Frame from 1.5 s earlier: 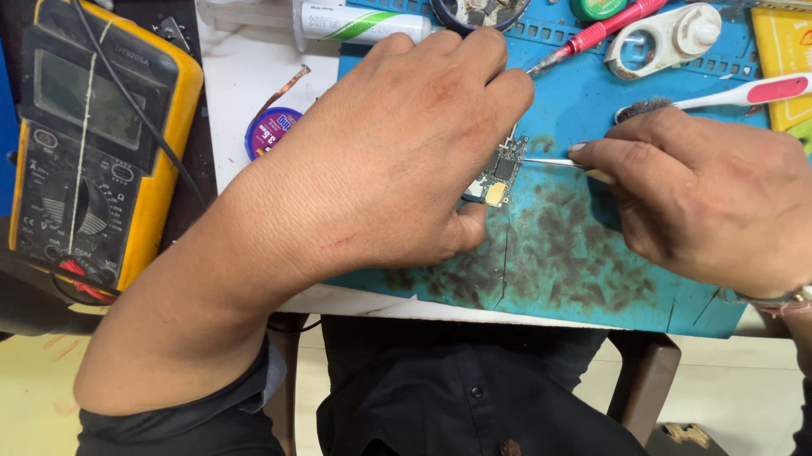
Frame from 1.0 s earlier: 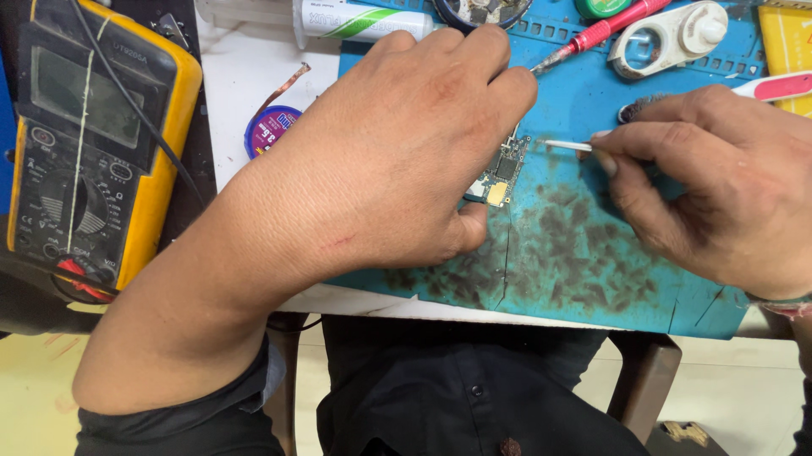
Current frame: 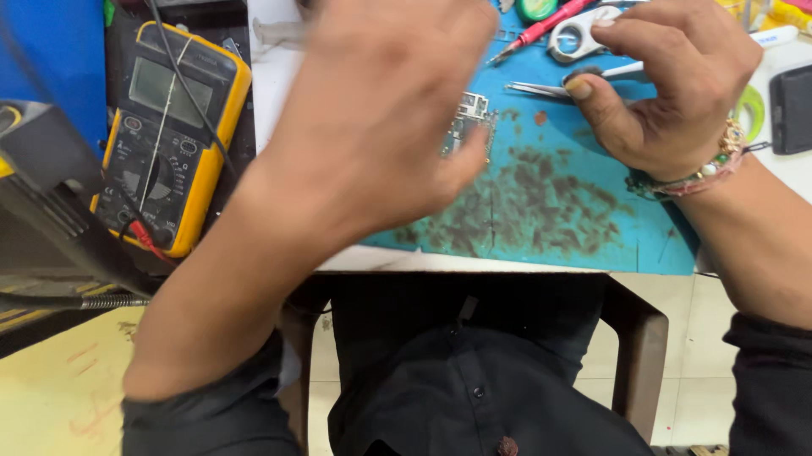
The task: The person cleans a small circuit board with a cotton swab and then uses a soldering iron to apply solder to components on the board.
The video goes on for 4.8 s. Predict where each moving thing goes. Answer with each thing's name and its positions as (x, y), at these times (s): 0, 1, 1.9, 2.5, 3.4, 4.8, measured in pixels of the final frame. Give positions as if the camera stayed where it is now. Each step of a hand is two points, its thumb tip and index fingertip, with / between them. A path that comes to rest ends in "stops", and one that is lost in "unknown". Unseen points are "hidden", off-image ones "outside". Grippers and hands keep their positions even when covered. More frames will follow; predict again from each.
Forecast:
small circuit board: (469, 122) (469, 122) (469, 122) (480, 154) (485, 158) (486, 159)
metal tweezers: (553, 91) (597, 107) stops
grey soldering iron: hidden outside (723, 143) (675, 157) (652, 196) (652, 199)
left hand: (473, 128)/(463, 41) (149, 313)/(105, 287) (566, 371)/(593, 343) (462, 203)/(462, 109) (469, 205)/(483, 122) (469, 206)/(480, 124)
right hand: (590, 82)/(616, 43) (595, 130)/(621, 97) (662, 134)/(678, 89) (634, 141)/(650, 124) (607, 196)/(629, 172) (600, 196)/(626, 173)

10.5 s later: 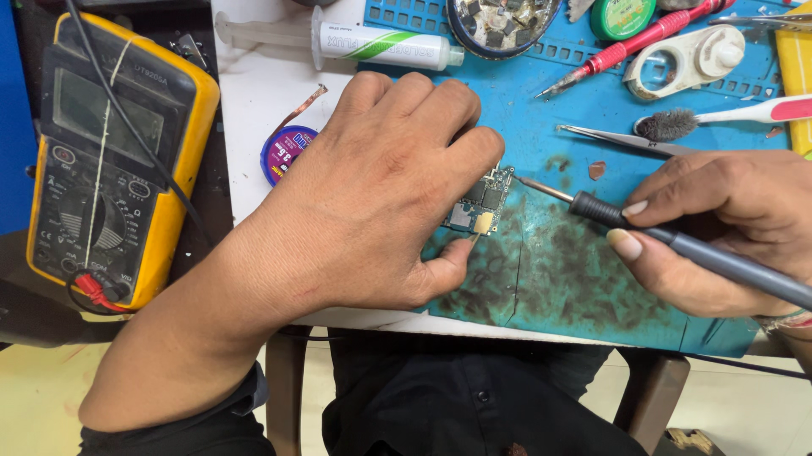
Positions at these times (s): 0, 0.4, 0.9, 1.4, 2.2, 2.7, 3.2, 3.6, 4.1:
small circuit board: (482, 200) (484, 200) (486, 199) (480, 193) (476, 198) (475, 222) (404, 62) (503, 172) (491, 200)
metal tweezers: (638, 143) (638, 143) (638, 143) (623, 152) (649, 99) (647, 125) stops
grey soldering iron: (676, 241) (675, 252) (678, 250) (747, 171) (714, 151) (779, 151) (773, 168) (737, 183) (685, 237)
left hand: (456, 245)/(477, 155) (459, 243)/(477, 158) (459, 244)/(480, 158) (462, 237)/(483, 137) (456, 245)/(469, 142) (453, 254)/(493, 194) (323, 71)/(283, 19) (483, 165)/(504, 110) (355, 98)/(354, 47)
right hand: (619, 232)/(648, 209) (616, 241)/(648, 216) (623, 240)/(651, 217) (713, 182)/(744, 149) (687, 132)/(701, 99) (707, 188)/(740, 121) (725, 187)/(756, 132) (692, 191)/(725, 131) (631, 227)/(659, 182)

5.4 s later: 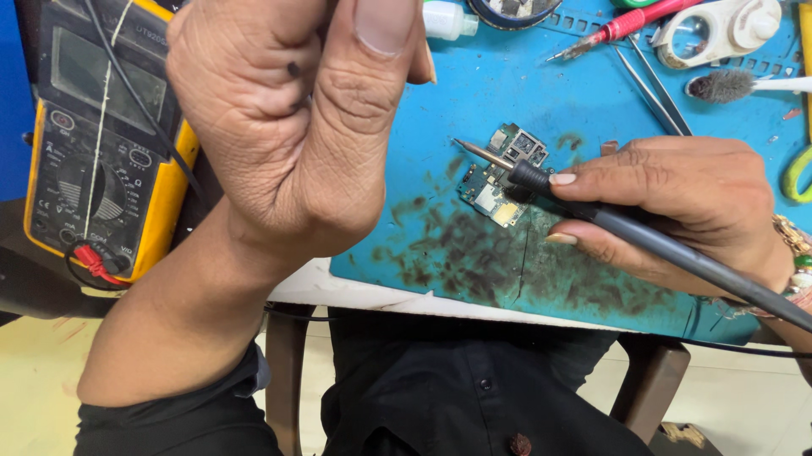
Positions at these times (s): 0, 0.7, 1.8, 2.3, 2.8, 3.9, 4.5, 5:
small circuit board: (502, 177) (502, 177) (503, 188) (499, 190) (493, 192) stops
grey soldering iron: (609, 219) (706, 194) (727, 207) (799, 140) outside (722, 273) (682, 246) (664, 238)
left hand: (366, 81)/(355, 16) (468, 199)/(511, 125) (470, 232)/(492, 134) (471, 233)/(495, 140) (473, 240)/(489, 147) (505, 145)/(535, 97) (490, 134)/(525, 90) (492, 128)/(527, 90)
right hand: (561, 241)/(560, 177) (657, 187)/(682, 149) (669, 188)/(680, 148) (645, 204)/(676, 166) (588, 211)/(665, 149) (662, 247)/(682, 197) (605, 225)/(627, 185) (591, 213)/(614, 177)

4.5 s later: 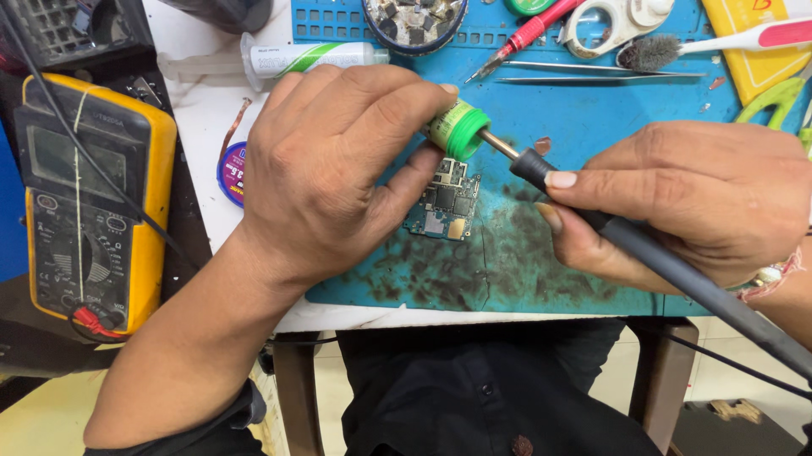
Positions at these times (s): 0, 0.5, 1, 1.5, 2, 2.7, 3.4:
grey soldering iron: (615, 228) (601, 222) (705, 126) (738, 116) (677, 215) (644, 225) (642, 225)
small green jar: (457, 128) (457, 124) (427, 106) (404, 111) stops
left hand: (422, 146)/(433, 103) (422, 140)/(436, 103) (412, 139)/(402, 94) (412, 159)/(383, 100) (440, 266)/(444, 154) (419, 236)/(423, 139) (419, 235)/(427, 139)
right hand: (548, 216)/(551, 176) (535, 206)/(542, 170) (732, 129)/(714, 124) (743, 109)/(688, 116) (629, 215)/(628, 179) (597, 229)/(595, 192) (595, 232)/(593, 195)

